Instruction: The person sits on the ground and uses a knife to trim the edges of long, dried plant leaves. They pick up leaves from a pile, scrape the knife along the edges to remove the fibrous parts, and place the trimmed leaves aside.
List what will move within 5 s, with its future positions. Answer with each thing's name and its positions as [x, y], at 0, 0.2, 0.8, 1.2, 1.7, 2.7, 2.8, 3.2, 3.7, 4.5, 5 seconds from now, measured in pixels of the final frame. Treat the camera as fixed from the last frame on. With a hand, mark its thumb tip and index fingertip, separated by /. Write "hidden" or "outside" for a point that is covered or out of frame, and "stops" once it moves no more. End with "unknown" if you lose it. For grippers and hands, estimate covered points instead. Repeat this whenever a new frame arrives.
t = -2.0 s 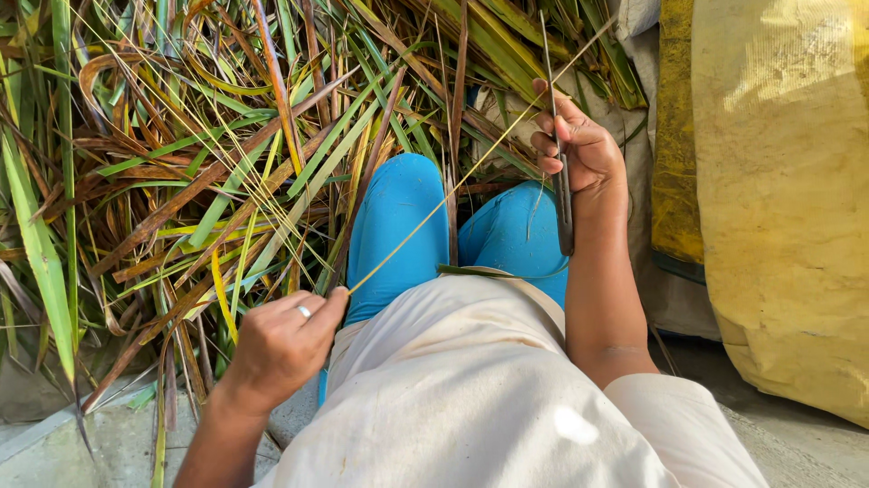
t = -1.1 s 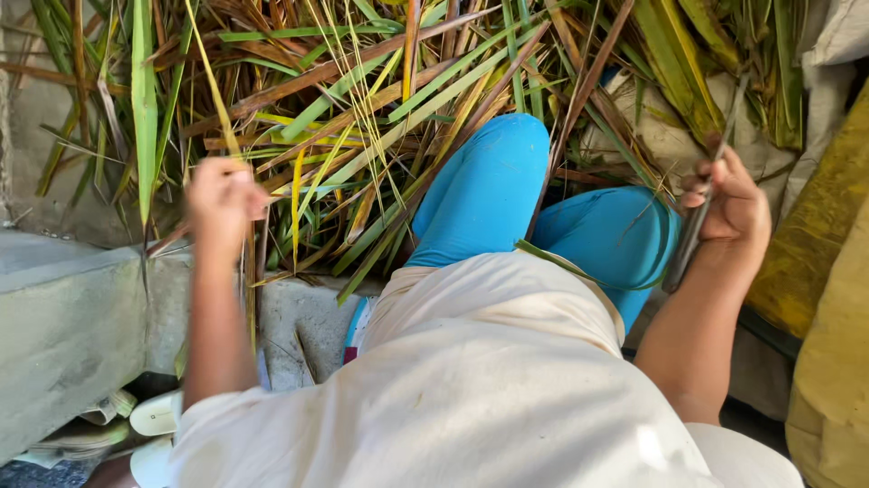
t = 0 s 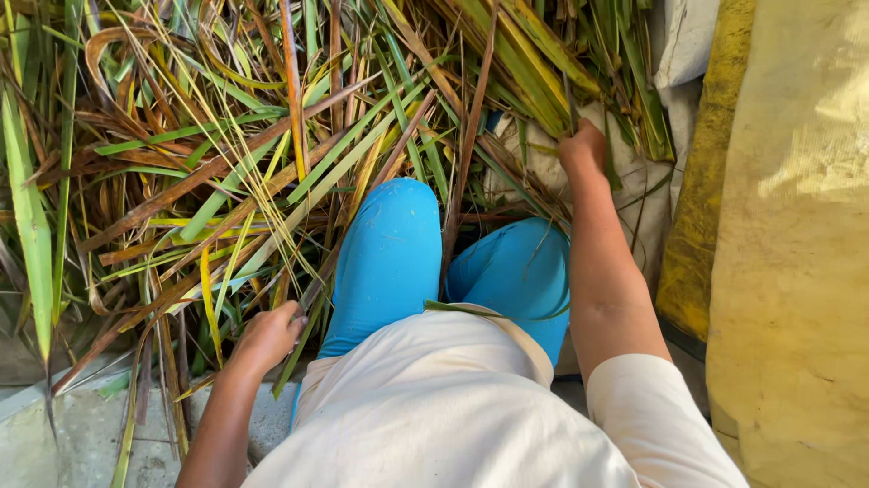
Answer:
knife with dark handle: [570, 108] [561, 115] [606, 130] [657, 215] [565, 223] [481, 189] [473, 199] [478, 132] [474, 215] [446, 208] [461, 216]
long yellow-green and brown leaf: [523, 61] [523, 61] [534, 57] [520, 39] [371, 220] [423, 219] [417, 241] [430, 204] [426, 200] [407, 202] [339, 268]
left hand: [299, 318]/[300, 315] [315, 291]/[316, 285] [461, 178]/[472, 180] [569, 122]/[586, 109] [468, 164]/[485, 154] [466, 182]/[472, 198] [452, 191]/[463, 202] [441, 200]/[445, 221] [431, 186]/[425, 208] [410, 194]/[406, 211] [425, 196]/[430, 189]
right hand: [560, 139]/[565, 138] [556, 141]/[564, 141] [593, 147]/[600, 148] [628, 193]/[633, 194] [549, 210]/[564, 186] [493, 213]/[495, 181] [476, 213]/[491, 167] [496, 146]/[497, 130] [471, 203]/[463, 186] [448, 197]/[441, 206] [460, 189]/[445, 182]

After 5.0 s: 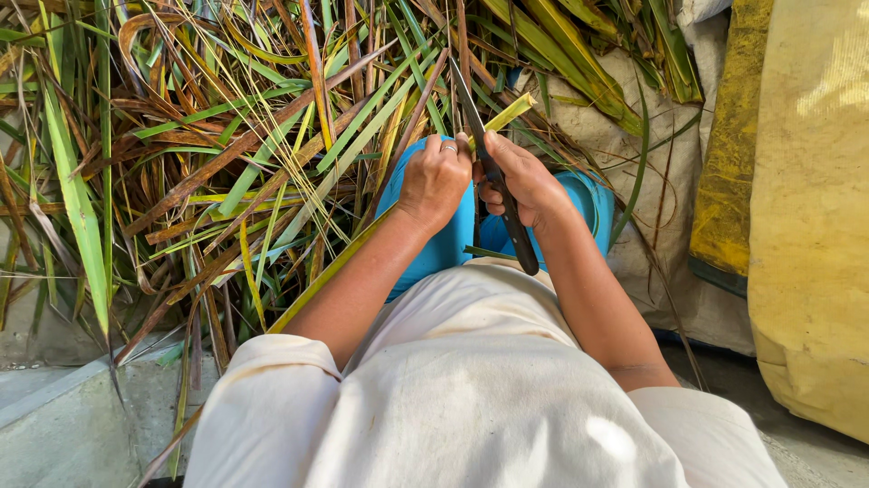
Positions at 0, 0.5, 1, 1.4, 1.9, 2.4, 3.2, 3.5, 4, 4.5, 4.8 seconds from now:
knife with dark handle: [492, 165] [492, 165] [468, 151] [490, 107] [498, 140] [559, 167] [568, 107] [624, 46] [548, 112] [501, 172] [527, 153]
long yellow-green and brown leaf: [373, 228] [456, 146] [455, 138] [456, 163] [425, 229] [423, 233] [495, 61] [589, 51] [516, 41] [521, 42] [553, 57]
left hand: [454, 149]/[458, 141] [461, 136]/[463, 141] [440, 146]/[441, 157] [452, 171]/[458, 179] [457, 162]/[458, 166] [469, 157]/[461, 172] [594, 239]/[579, 244] [533, 190]/[547, 158] [468, 175]/[472, 178] [467, 167]/[472, 170] [455, 204]/[460, 207]
right hand: [490, 134]/[472, 135] [491, 137]/[470, 153] [478, 154]/[477, 127] [487, 134]/[496, 129] [505, 135]/[501, 128] [544, 122]/[534, 106] [548, 136]/[528, 129] [564, 83]/[581, 62] [542, 106]/[544, 91] [484, 163]/[491, 134] [512, 133]/[525, 107]

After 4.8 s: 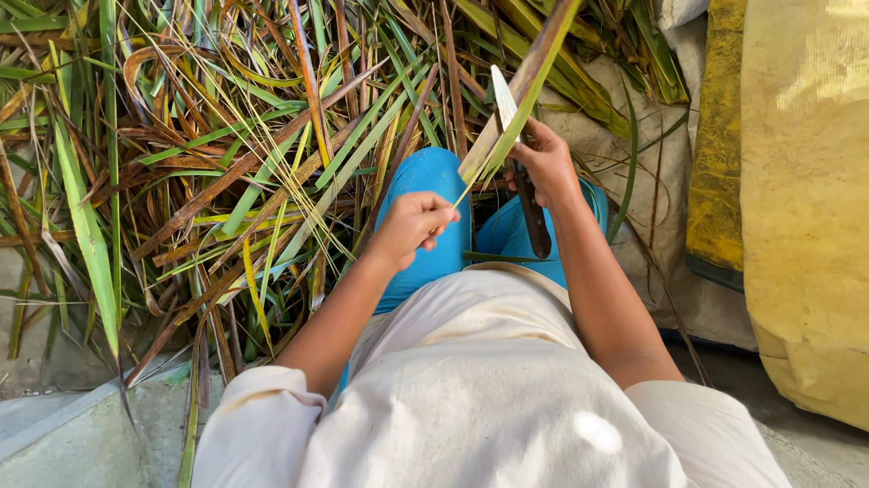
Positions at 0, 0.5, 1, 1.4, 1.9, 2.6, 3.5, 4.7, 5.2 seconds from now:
knife with dark handle: [519, 160] [499, 158] [517, 159] [520, 143] [493, 142] [492, 163] [584, 139] [623, 132] [706, 52]
long yellow-green and brown leaf: [536, 68] [516, 56] [526, 62] [525, 77] [523, 74] [501, 121] [485, 176] [497, 45] [557, 70]
left hand: [450, 213]/[455, 216] [447, 171]/[441, 166] [441, 195]/[439, 206] [412, 234]/[395, 233] [476, 177]/[463, 151] [404, 198]/[398, 173] [394, 227]/[401, 223] [440, 130]/[439, 136] [390, 201]/[387, 199]
right hand: [503, 142]/[514, 116] [484, 145]/[503, 106] [501, 139]/[513, 109] [508, 124]/[524, 94] [485, 133]/[504, 98] [482, 171]/[495, 133] [577, 136]/[605, 89] [602, 136]/[621, 94] [709, 0]/outside

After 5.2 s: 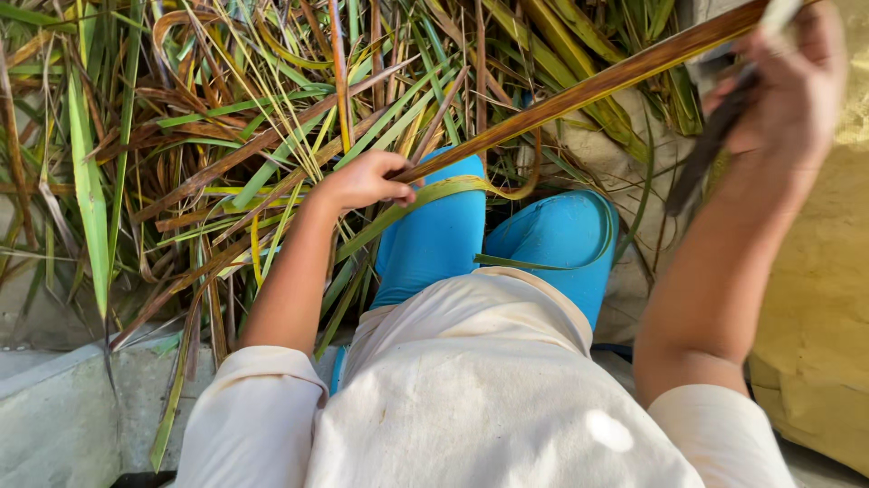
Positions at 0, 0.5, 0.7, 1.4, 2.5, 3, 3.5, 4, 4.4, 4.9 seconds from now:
knife with dark handle: [740, 88] [643, 112] [608, 121] [525, 162] [522, 151] [586, 140] [518, 165] [523, 182] [594, 145] [556, 168]
long yellow-green and brown leaf: [597, 85] [606, 62] [574, 56] [546, 45] [551, 55] [554, 121] [508, 121] [515, 132] [507, 171] [488, 129]
left hand: [413, 193]/[411, 190] [412, 190]/[424, 195] [458, 169]/[471, 174] [474, 174]/[485, 185] [492, 138]/[494, 154] [439, 217]/[431, 227] [479, 191]/[477, 150] [498, 172]/[497, 181] [455, 214]/[453, 227] [478, 166]/[482, 171]

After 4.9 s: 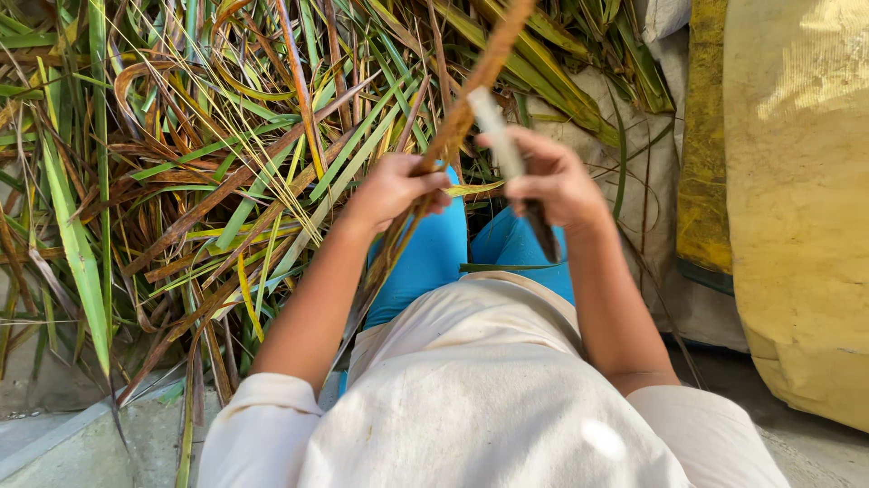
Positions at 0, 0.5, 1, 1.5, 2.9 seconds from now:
knife with dark handle: [515, 174] [610, 126] [646, 95] hidden [532, 155]
long yellow-green and brown leaf: [445, 142] [523, 184] [512, 157] [521, 124] [496, 141]
right hand: [510, 181]/[496, 137] [606, 102]/[621, 58] [652, 46]/[682, 6] unknown

